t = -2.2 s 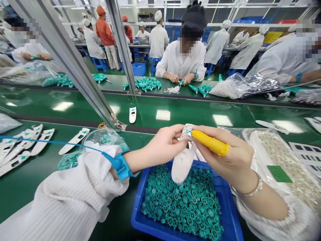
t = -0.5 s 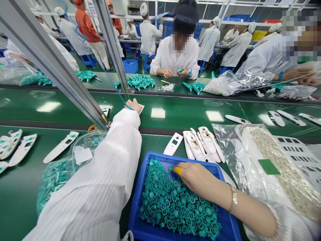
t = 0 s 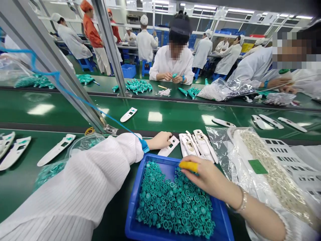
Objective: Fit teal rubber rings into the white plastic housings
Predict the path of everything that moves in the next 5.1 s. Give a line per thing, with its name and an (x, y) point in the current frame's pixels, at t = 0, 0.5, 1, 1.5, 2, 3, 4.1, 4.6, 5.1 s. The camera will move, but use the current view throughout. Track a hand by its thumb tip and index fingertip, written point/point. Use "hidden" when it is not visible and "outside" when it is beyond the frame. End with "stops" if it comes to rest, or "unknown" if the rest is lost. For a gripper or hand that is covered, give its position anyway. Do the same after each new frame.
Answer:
white plastic housing: (169, 146) (205, 165) (200, 173) (202, 171) (205, 159) hidden (112, 110) stops
white plastic housing: (224, 123) (224, 123) (224, 123) (224, 123) (224, 123) (224, 123) (186, 151) (192, 165) (197, 149)
teal rubber ring: hidden (195, 135) (196, 141) (195, 143) (195, 138) hidden hidden hidden hidden
teal rubber ring: hidden hidden hidden hidden hidden hidden (197, 138) (195, 143) (193, 144)
left hand: (171, 142)/(172, 140) (200, 146)/(205, 139) (196, 150)/(203, 148) (199, 149)/(202, 151) (194, 141)/(199, 138) unknown
right hand: (184, 170)/(179, 169) (201, 141)/(197, 134) (202, 147)/(199, 145) (202, 147)/(200, 143) (199, 142)/(192, 133) (180, 180)/(176, 183) (204, 142)/(203, 137) (203, 151)/(200, 134) (196, 146)/(188, 137)

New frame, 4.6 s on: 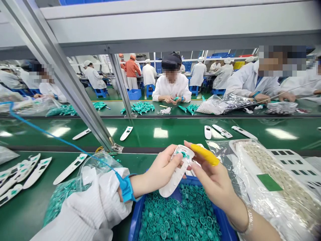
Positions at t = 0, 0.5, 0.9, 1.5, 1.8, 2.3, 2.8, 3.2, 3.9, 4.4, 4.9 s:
white plastic housing: (177, 171) (183, 157) (159, 132) (94, 137) stops
white plastic housing: (208, 132) (208, 132) (208, 132) (208, 132) (186, 129) (165, 143) (166, 190) (166, 197) (164, 196) (163, 189) (165, 190)
teal rubber ring: (184, 155) (184, 156) (162, 125) hidden hidden hidden hidden hidden hidden hidden hidden
left hand: (185, 154)/(186, 155) (180, 158)/(180, 156) (159, 126)/(159, 126) (167, 123)/(165, 120) (192, 133)/(190, 130) (164, 138)/(167, 137) (177, 184)/(183, 170) (183, 181)/(188, 180) (181, 174)/(189, 166) (178, 172)/(186, 169) (177, 173)/(176, 175)
right hand: (192, 162)/(186, 146) (187, 157)/(179, 150) (185, 165)/(178, 158) (190, 187)/(186, 191) (195, 193)/(186, 194) (189, 196)/(186, 200) (190, 179)/(183, 179) (189, 179)/(178, 178) (186, 175)/(181, 170) (184, 175)/(181, 167) (181, 175)/(180, 174)

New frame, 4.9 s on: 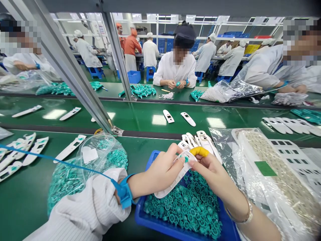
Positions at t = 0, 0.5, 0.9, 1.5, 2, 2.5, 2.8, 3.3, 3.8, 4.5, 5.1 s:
white plastic housing: (177, 175) (184, 160) (149, 110) (49, 113) stops
white plastic housing: (169, 116) (169, 116) (169, 116) (161, 115) (155, 124) (159, 156) (163, 181) (167, 192) (167, 192) (164, 186) (171, 163)
white plastic housing: (188, 118) (188, 118) (188, 118) (174, 113) (165, 141) stops
left hand: (184, 158)/(182, 159) (185, 163)/(185, 160) (150, 111)/(149, 111) (154, 117)/(159, 119) (159, 122)/(160, 121) (168, 148)/(167, 144) (174, 168)/(175, 161) (183, 170)/(185, 173) (180, 168)/(182, 175) (176, 167)/(186, 164) (176, 165)/(179, 158)
right hand: (188, 160)/(187, 159) (186, 162)/(186, 158) (194, 167)/(189, 156) (169, 119)/(170, 116) (171, 144)/(172, 144) (178, 174)/(175, 174) (183, 165)/(177, 163) (185, 171)/(182, 166) (184, 171)/(179, 168) (181, 168)/(179, 161) (181, 161)/(174, 152)

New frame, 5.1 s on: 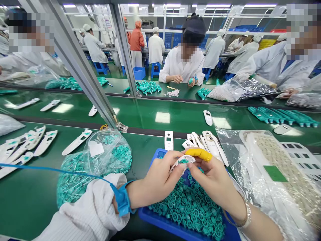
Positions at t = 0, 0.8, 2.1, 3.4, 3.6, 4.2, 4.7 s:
white plastic housing: (181, 165) (153, 109) (75, 106) stops
white plastic housing: (169, 140) (169, 140) (164, 135) (187, 160) (181, 158) (140, 128) (111, 107)
white plastic housing: (208, 117) (208, 117) (208, 117) (208, 117) (208, 117) (208, 117) (145, 104)
left hand: (182, 165)/(185, 158) (156, 108)/(154, 105) (169, 137)/(168, 118) (185, 155)/(184, 152) (181, 146)/(181, 143) (154, 107)/(151, 103) (159, 111)/(156, 108)
right hand: (187, 162)/(181, 152) (191, 167)/(183, 166) (177, 173)/(175, 173) (188, 157)/(180, 155) (186, 154)/(181, 145) unknown

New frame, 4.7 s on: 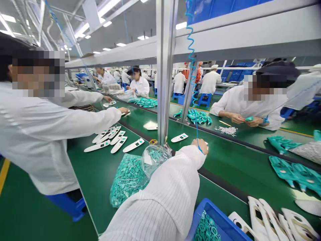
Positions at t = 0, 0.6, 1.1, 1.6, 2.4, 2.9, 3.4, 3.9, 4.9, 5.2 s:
white plastic housing: (206, 144) (297, 240) outside outside outside outside (222, 157) (194, 152) stops
white plastic housing: (308, 204) (308, 204) (308, 204) (308, 204) (308, 204) (308, 204) (308, 204) (241, 165) (247, 240) outside
left hand: (207, 148)/(203, 144) (238, 187)/(245, 185) outside outside outside outside (207, 145)/(205, 142) (218, 152)/(215, 148) (227, 209)/(229, 215) outside

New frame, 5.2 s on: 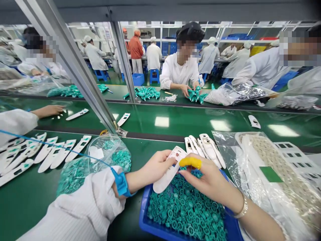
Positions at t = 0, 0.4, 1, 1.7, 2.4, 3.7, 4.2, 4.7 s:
white plastic housing: (169, 170) (192, 186) (194, 178) (198, 165) (150, 120) (117, 114) stops
white plastic housing: (183, 157) (183, 157) (183, 157) (183, 157) (183, 157) (163, 152) (165, 162) (167, 174)
teal rubber ring: (182, 169) (194, 158) (191, 159) (193, 161) hidden hidden hidden hidden
left hand: (179, 158)/(181, 161) (196, 169)/(201, 160) (191, 158)/(193, 158) (193, 164)/(195, 159) (154, 114)/(151, 112) (166, 141)/(172, 144) unknown
right hand: (184, 170)/(180, 170) (193, 158)/(198, 150) (196, 162)/(191, 155) (195, 162)/(191, 173) (206, 158)/(200, 155) unknown

